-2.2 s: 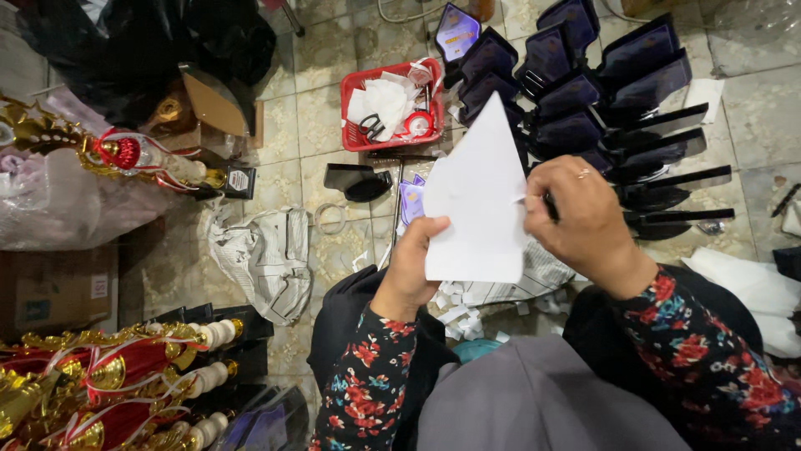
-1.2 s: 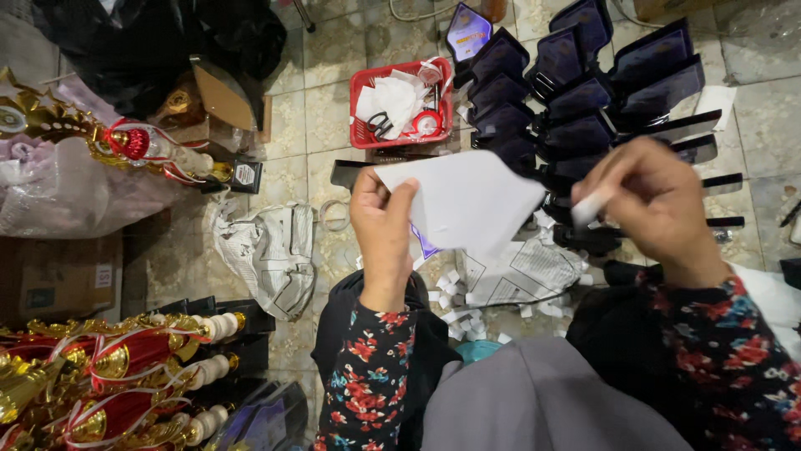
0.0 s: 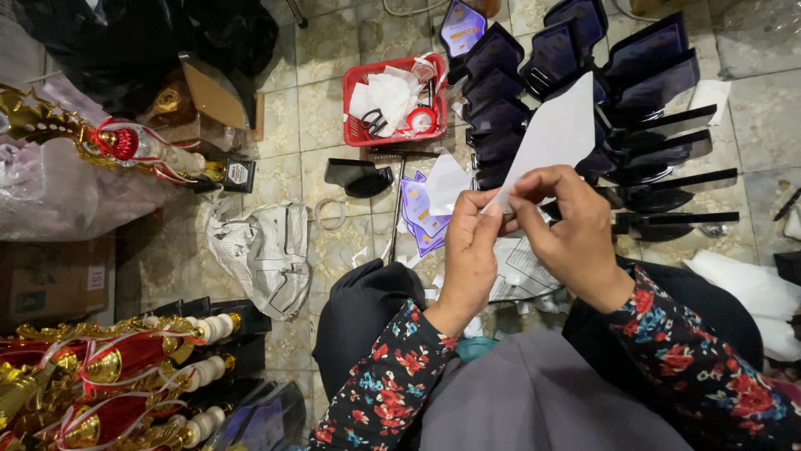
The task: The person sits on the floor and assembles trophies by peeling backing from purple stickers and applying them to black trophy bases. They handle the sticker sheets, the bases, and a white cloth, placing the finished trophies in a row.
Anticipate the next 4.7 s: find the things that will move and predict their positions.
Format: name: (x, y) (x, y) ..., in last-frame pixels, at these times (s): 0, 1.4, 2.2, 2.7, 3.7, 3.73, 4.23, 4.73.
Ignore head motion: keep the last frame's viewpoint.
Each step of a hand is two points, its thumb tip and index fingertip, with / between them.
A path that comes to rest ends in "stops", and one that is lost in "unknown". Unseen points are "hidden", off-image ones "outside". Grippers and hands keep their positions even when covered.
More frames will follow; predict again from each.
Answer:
purple sticker with white backing: (553, 140) (539, 139) (483, 203) (567, 126) (523, 154) (523, 157) (515, 225) (582, 128)
black trophy base: (358, 177) (358, 177) (358, 177) (358, 177) (362, 179) (362, 177) (457, 215) (543, 185)
clear tape roll: (329, 213) (329, 213) (329, 213) hidden hidden hidden (453, 354) hidden
left hand: (495, 212)/(505, 200) (479, 205)/(490, 197) (465, 206)/(450, 207) (328, 177)/(292, 122) (351, 181)/(346, 173) (349, 178)/(344, 170) (442, 120)/(436, 134) (498, 338)/(502, 258)
right hand: (517, 202)/(526, 196) (504, 210)/(513, 205) (551, 191)/(533, 189) (595, 159)/(614, 124) (567, 166)/(573, 152) (570, 166)/(574, 155) (541, 208)/(531, 204) (621, 145)/(595, 124)

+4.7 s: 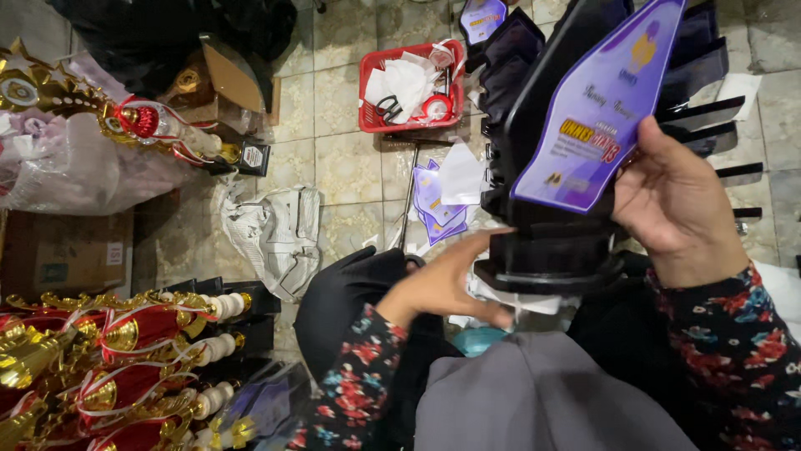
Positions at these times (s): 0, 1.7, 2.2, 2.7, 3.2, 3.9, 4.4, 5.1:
purple sticker with white backing: (603, 113) (613, 89) (682, 91) (647, 138) (593, 148) (558, 145) (559, 145) (542, 153)
black trophy base: (561, 169) (564, 141) (537, 160) (531, 157) (539, 161) (542, 162) (537, 164) (528, 167)
left hand: (508, 323)/(514, 245) (470, 203)/(478, 167) (495, 209)/(504, 184) (477, 212)/(501, 188) (483, 214)/(503, 201) (480, 212)/(496, 199) (480, 210)/(502, 202) (478, 211)/(501, 207)
right hand: (643, 130)/(616, 109) (667, 108)/(638, 101) (750, 116)/(742, 113) (732, 151)/(738, 160) (669, 152)/(665, 165) (628, 154)/(624, 166) (627, 152)/(619, 165) (607, 154)/(608, 160)

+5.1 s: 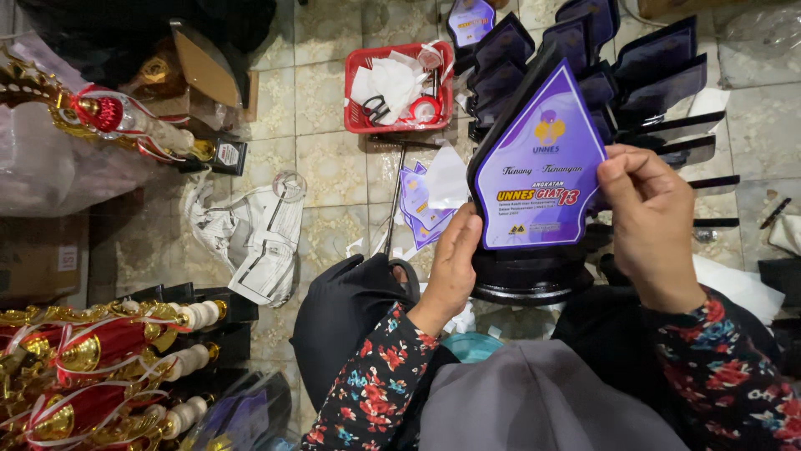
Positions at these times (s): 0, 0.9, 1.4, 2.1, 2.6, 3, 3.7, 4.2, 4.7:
purple sticker with white backing: (541, 165) (539, 162) (535, 165) (525, 166) (524, 164) (526, 163) (557, 193) (613, 252) (622, 250)
black trophy base: (532, 182) (531, 182) (530, 182) (522, 184) (524, 183) (524, 182) (548, 208) (601, 249) (609, 253)
left hand: (478, 224)/(500, 220) (483, 229)/(492, 230) (484, 231)/(494, 223) (477, 232)/(489, 219) (473, 228)/(492, 214) (496, 240)/(489, 211) (508, 257)/(506, 231) (545, 300)/(525, 276) (536, 291)/(525, 261)
right hand: (607, 169)/(606, 175) (604, 168)/(605, 175) (600, 168)/(604, 176) (584, 165)/(602, 184) (562, 236)/(551, 202) (552, 255)/(540, 202) (601, 211)/(590, 180) (733, 200)/(653, 206) (676, 216)/(665, 205)

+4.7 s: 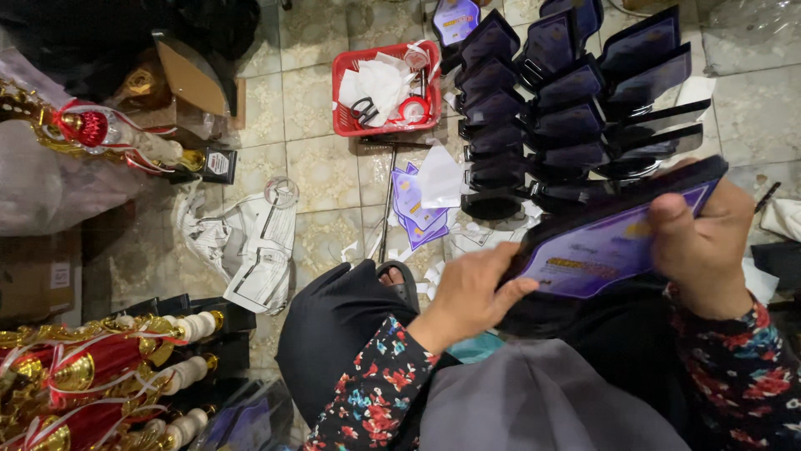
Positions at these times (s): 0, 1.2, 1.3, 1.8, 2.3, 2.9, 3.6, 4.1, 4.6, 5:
purple sticker with white backing: (613, 244) (369, 180) (360, 174) (368, 152) (344, 154) stops
black trophy base: (601, 248) (371, 187) (362, 180) (368, 145) (346, 155) stops
crumpled newspaper wrapping: (488, 234) (488, 234) (488, 234) (485, 206) (478, 230) (498, 252) (564, 175) (506, 167) (511, 169) (485, 173)
left hand: (530, 289)/(518, 258) (366, 197)/(348, 180) (356, 194)/(338, 179) (347, 170)/(347, 162) (334, 179)/(311, 157) (463, 232)/(450, 247) (429, 236)/(388, 150) (389, 201)/(372, 163) (352, 202)/(344, 159) (343, 198)/(337, 173)
right hand: (666, 208)/(655, 197) (512, 271)/(518, 263) (525, 274)/(529, 261) (520, 289)/(516, 243) (518, 294)/(506, 261) (497, 262)/(495, 255) (630, 135)/(664, 143) (572, 143)/(579, 109) (621, 150)/(605, 136) (619, 159)/(608, 149)

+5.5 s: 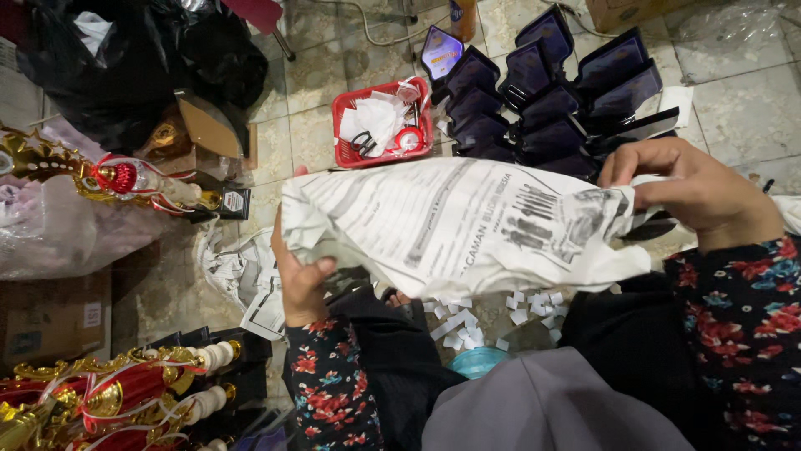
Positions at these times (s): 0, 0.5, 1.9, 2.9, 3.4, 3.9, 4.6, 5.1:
crumpled newspaper wrapping: (457, 225) (430, 170) (511, 225) (288, 200) (254, 280) (232, 303) stops
black trophy base: hidden hidden (526, 213) (516, 196) (507, 198) (486, 253) (469, 266) (483, 245)
left hand: (333, 266)/(302, 180) (347, 242)/(317, 191) (402, 223)/(386, 189) (218, 268)/(219, 257) (212, 278)/(163, 292) (468, 260)/(470, 240) (436, 294)/(438, 278) (438, 274)/(437, 257)
right hand: (620, 201)/(615, 199) (522, 224)/(536, 200) (531, 220)/(534, 209) (550, 229)/(553, 200) (540, 230)/(544, 205) (502, 253)/(530, 254) (493, 282)/(477, 269) (505, 266)/(485, 254)

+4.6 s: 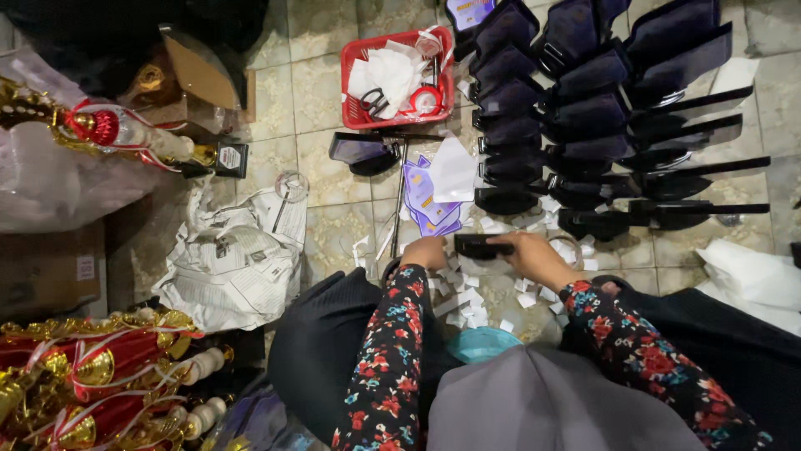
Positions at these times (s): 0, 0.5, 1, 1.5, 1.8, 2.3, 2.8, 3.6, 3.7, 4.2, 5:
black trophy base: (483, 246) (500, 224) (502, 226) (500, 220) (495, 222) (492, 244) stops
purple sticker with white backing: (452, 172) (452, 172) (452, 172) (455, 169) (445, 169) (454, 140) (525, 154) (543, 152) (544, 154) (521, 156) (525, 167)
left hand: (444, 270)/(446, 253) (448, 249)/(448, 231) (455, 210)/(432, 200) (450, 207)/(432, 201) (445, 197)/(435, 193) (427, 161)/(424, 153) (486, 204)/(483, 195) (504, 200)/(500, 203) (505, 199)/(502, 202) (492, 200)/(488, 201) (498, 208)/(496, 209)
right hand: (506, 264)/(491, 248) (521, 248)/(501, 233) (520, 259)/(503, 241) (517, 257)/(501, 239) (511, 251)/(497, 229) (479, 226)/(479, 209) (513, 269)/(510, 267) (521, 246)/(512, 244) (522, 243)/(515, 241) (520, 228)/(524, 222) (509, 233)/(518, 227)

